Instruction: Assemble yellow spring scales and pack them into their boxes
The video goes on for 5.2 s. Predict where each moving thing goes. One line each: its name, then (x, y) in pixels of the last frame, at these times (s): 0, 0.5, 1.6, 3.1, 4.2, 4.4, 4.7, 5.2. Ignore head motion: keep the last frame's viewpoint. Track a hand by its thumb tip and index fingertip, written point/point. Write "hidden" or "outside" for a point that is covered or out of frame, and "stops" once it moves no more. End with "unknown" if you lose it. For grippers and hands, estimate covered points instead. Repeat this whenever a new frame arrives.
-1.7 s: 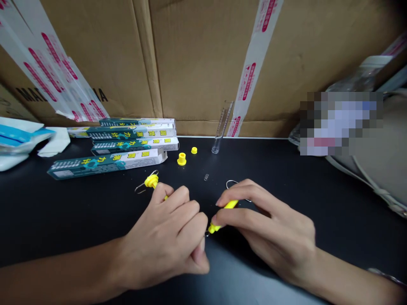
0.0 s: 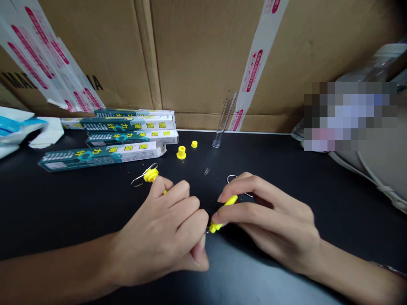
yellow scale rod with spring and hook: (153, 177) (152, 178) (153, 180) (159, 185) stops
flat yellow slotted stem: (224, 213) (225, 214) (217, 215) (220, 237) (223, 245) (223, 246) (223, 246) (218, 246)
left hand: (190, 221)/(187, 236) (187, 229)/(190, 242) (188, 223)/(189, 242) (216, 236)/(195, 247) (223, 249)/(194, 253) (220, 246)/(196, 252) (223, 249)/(195, 254) (216, 240)/(192, 251)
right hand: (230, 206)/(216, 223) (232, 208)/(216, 225) (209, 218)/(209, 215) (210, 225)/(218, 235) (212, 223)/(221, 246) (214, 224)/(221, 245) (215, 222)/(219, 245) (211, 224)/(214, 241)

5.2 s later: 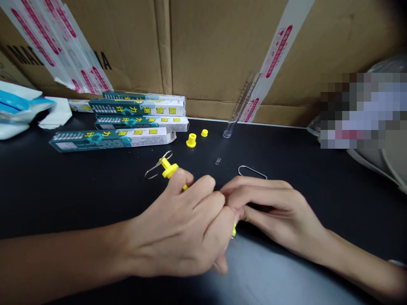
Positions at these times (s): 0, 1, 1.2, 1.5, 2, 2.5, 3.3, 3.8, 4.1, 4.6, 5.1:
yellow scale rod with spring and hook: (171, 171) (165, 169) (165, 169) (163, 175) (164, 177) (162, 178) (149, 188) (141, 191) (147, 189) (144, 187) (142, 186)
flat yellow slotted stem: (233, 230) (226, 204) (225, 200) (226, 195) (224, 201) (226, 202) (225, 196) (225, 197) (227, 196) (229, 190) (239, 181)
left hand: (230, 225)/(204, 234) (206, 200)/(208, 214) (208, 198)/(208, 211) (208, 195)/(207, 211) (204, 204)/(202, 213) (208, 207)/(196, 217) (218, 197)/(205, 208) (217, 195)/(207, 208) (221, 200)/(203, 218) (223, 195)/(203, 205) (219, 194)/(208, 200)
right hand: (226, 210)/(228, 226) (235, 211)/(226, 207) (232, 209)/(225, 203) (230, 203)/(221, 194) (221, 205)/(219, 198) (222, 202)/(219, 201) (217, 210)/(222, 203) (215, 216)/(224, 208) (220, 206)/(227, 204) (222, 194)/(215, 187) (227, 191)/(223, 185)

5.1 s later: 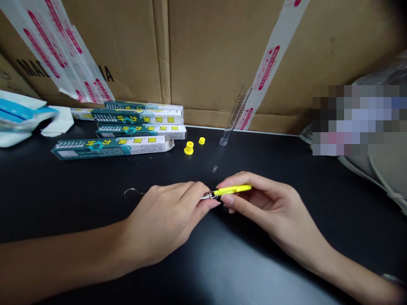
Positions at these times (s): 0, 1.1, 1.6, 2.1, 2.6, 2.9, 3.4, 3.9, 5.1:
yellow scale rod with spring and hook: (141, 194) (202, 191) (190, 184) (208, 174) (206, 185) (210, 201) (196, 212) (188, 212) (167, 203)
flat yellow slotted stem: (233, 190) (230, 191) (235, 183) (264, 172) (265, 167) (262, 168) (244, 174) (234, 181) (203, 169)
left hand: (214, 201)/(204, 207) (192, 177)/(200, 207) (190, 176)/(219, 161) (190, 178)/(208, 189) (196, 176)/(210, 158) (184, 158)/(199, 163) (187, 157)/(195, 160) (209, 172)/(215, 150) (210, 172)/(205, 170)
right hand: (222, 199)/(218, 193) (226, 191)/(217, 193) (223, 186)/(221, 185) (246, 169)/(253, 179) (249, 166)/(253, 172) (246, 167)/(247, 173) (233, 178)/(232, 176) (222, 185)/(224, 183) (226, 174)/(215, 173)

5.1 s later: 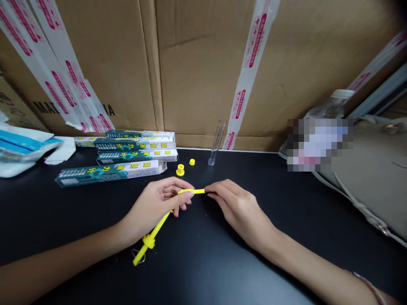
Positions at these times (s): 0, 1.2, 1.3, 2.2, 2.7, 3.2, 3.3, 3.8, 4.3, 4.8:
yellow scale rod with spring and hook: (160, 225) (161, 226) (160, 227) (160, 233) (161, 243) (181, 228) (179, 231) (180, 229) (181, 230) (185, 232)
flat yellow slotted stem: (192, 191) (194, 194) (193, 194) (196, 197) (201, 198) (214, 191) (214, 192) (213, 192) (210, 185) (209, 188)
clear plastic tube: (217, 143) (217, 143) (217, 143) (217, 143) (217, 143) (217, 143) (217, 143) (210, 152) (199, 140) (208, 142)
left hand: (197, 194)/(194, 192) (197, 197)/(194, 195) (197, 197)/(194, 196) (203, 205)/(187, 191) (208, 205)/(191, 194) (196, 133)/(205, 143) (201, 132)/(211, 142) (216, 131)/(220, 139) (201, 132)/(210, 129) (221, 136)/(217, 130)
right hand: (213, 194)/(204, 193) (211, 188)/(207, 185) (210, 187)/(207, 182) (201, 199)/(195, 193) (202, 199)/(197, 198) (217, 186)/(208, 188) (215, 188)/(207, 189) (215, 186)/(207, 188) (210, 179)/(201, 179) (209, 182)/(198, 185)

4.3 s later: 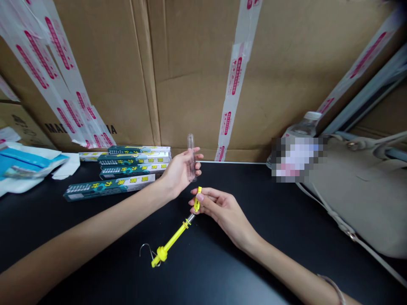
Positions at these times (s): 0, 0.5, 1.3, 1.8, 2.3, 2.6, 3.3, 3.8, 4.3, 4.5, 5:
yellow scale rod with spring and hook: (174, 240) (177, 241) (185, 244) (188, 239) (188, 233) (201, 233) (206, 225) (201, 207) (192, 195) (196, 200) (195, 196)
flat yellow slotted stem: (198, 200) (198, 202) (197, 202) (197, 194) (195, 192) (190, 186) (189, 180) (180, 170) (178, 161) (184, 165) (184, 162)
clear plastic tube: (191, 158) (197, 163) (184, 175) (188, 175) (183, 173) (180, 167) (189, 178) (180, 172) (184, 173) (190, 180) (189, 176)
left hand: (193, 151)/(200, 149) (206, 159)/(205, 152) (194, 173)/(194, 174) (207, 201)/(197, 174) (201, 195)/(189, 170) (198, 189)/(188, 165) (204, 205)/(203, 183) (198, 192)/(193, 178) (199, 198)/(196, 181) (205, 208)/(202, 187) (205, 204)/(200, 185)
right hand: (198, 195)/(191, 194) (197, 198)/(189, 199) (199, 208)/(200, 189) (202, 202)/(204, 195) (191, 221)/(193, 199) (194, 213)/(196, 208) (199, 208)/(203, 200) (197, 219)/(199, 196) (199, 211)/(204, 189) (199, 211)/(204, 199) (197, 213)/(205, 196)

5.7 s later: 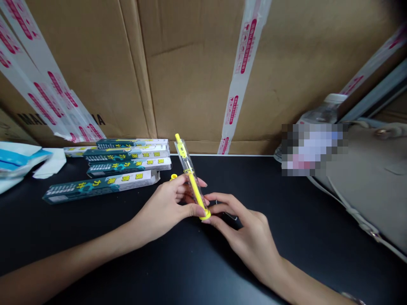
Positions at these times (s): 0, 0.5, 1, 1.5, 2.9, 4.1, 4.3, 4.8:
yellow scale rod with spring and hook: (198, 195) (198, 200) (193, 204) (202, 225) (189, 206) (181, 234) (172, 266) (170, 255)
flat yellow slotted stem: (181, 147) (181, 152) (169, 156) (184, 181) (161, 162) (185, 171) (190, 210) (193, 203)
clear plastic tube: (192, 179) (192, 183) (185, 185) (187, 186) (180, 189) (183, 212) (187, 217) (190, 210)
small metal spring: hidden hidden hidden hidden hidden (186, 148) (198, 185) (203, 181)
left hand: (212, 214)/(206, 188) (213, 219)/(206, 195) (205, 221)/(199, 206) (206, 216)/(200, 203) (194, 203)/(195, 204) (181, 225)/(190, 241) (178, 227)/(187, 245) (181, 213)/(188, 238)
right hand: (205, 217)/(205, 200) (206, 226)/(198, 212) (205, 222)/(199, 212) (195, 231)/(195, 207) (200, 226)/(199, 233) (170, 277)/(194, 253) (193, 282)/(198, 193) (206, 219)/(204, 179)

